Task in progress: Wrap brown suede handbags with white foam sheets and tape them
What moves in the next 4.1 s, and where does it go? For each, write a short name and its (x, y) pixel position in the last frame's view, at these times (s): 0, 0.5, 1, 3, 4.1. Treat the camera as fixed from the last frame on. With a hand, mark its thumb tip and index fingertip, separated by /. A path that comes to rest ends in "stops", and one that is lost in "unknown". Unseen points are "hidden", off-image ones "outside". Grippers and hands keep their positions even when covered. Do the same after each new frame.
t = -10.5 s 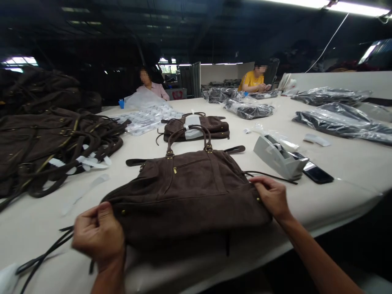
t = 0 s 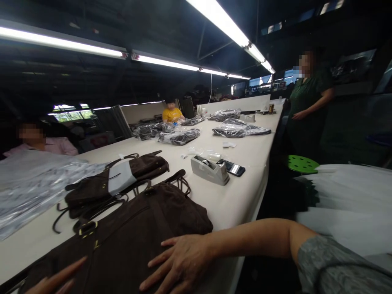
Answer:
brown suede handbag: (135, 245) (141, 230) (134, 235) (145, 237) (134, 279)
right hand: outside (169, 261)/(166, 256) (190, 211)/(197, 212) (159, 207)/(161, 187) (126, 244)/(121, 235)

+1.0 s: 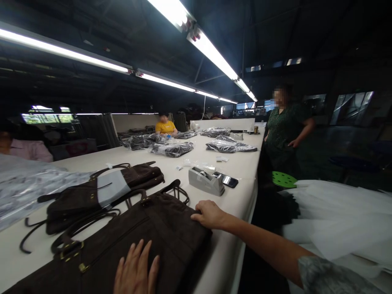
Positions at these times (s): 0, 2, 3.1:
brown suede handbag: (135, 245) (149, 245) (135, 293)
right hand: (192, 218)/(199, 220) (163, 215)/(163, 196) (125, 256)/(117, 248)

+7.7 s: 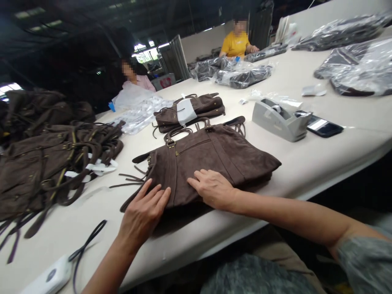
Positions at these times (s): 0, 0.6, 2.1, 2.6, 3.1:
brown suede handbag: (202, 171) (210, 172) (187, 174) (191, 176) (192, 171)
left hand: (158, 202)/(171, 191) (135, 214)/(153, 200) unknown
right hand: (197, 195)/(192, 185) (176, 214)/(174, 193) (235, 182)/(225, 164) (258, 190)/(243, 172) (263, 191)/(247, 179)

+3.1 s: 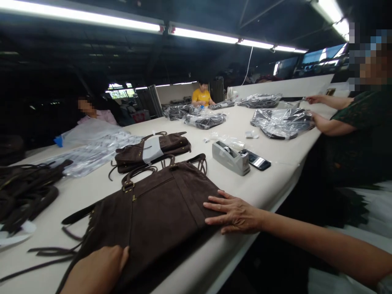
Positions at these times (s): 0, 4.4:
left hand: (122, 250)/(117, 268) (170, 234)/(179, 216)
right hand: (223, 234)/(207, 222) (236, 194)/(227, 184)

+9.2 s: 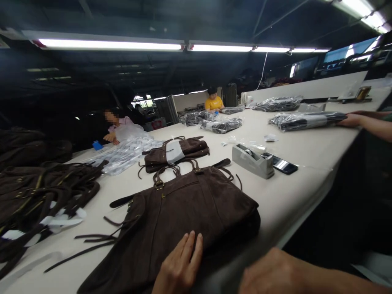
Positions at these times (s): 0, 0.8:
brown suede handbag: (178, 225) (179, 210)
left hand: (187, 254)/(200, 236) (151, 258)/(170, 225)
right hand: outside (215, 218)/(205, 213)

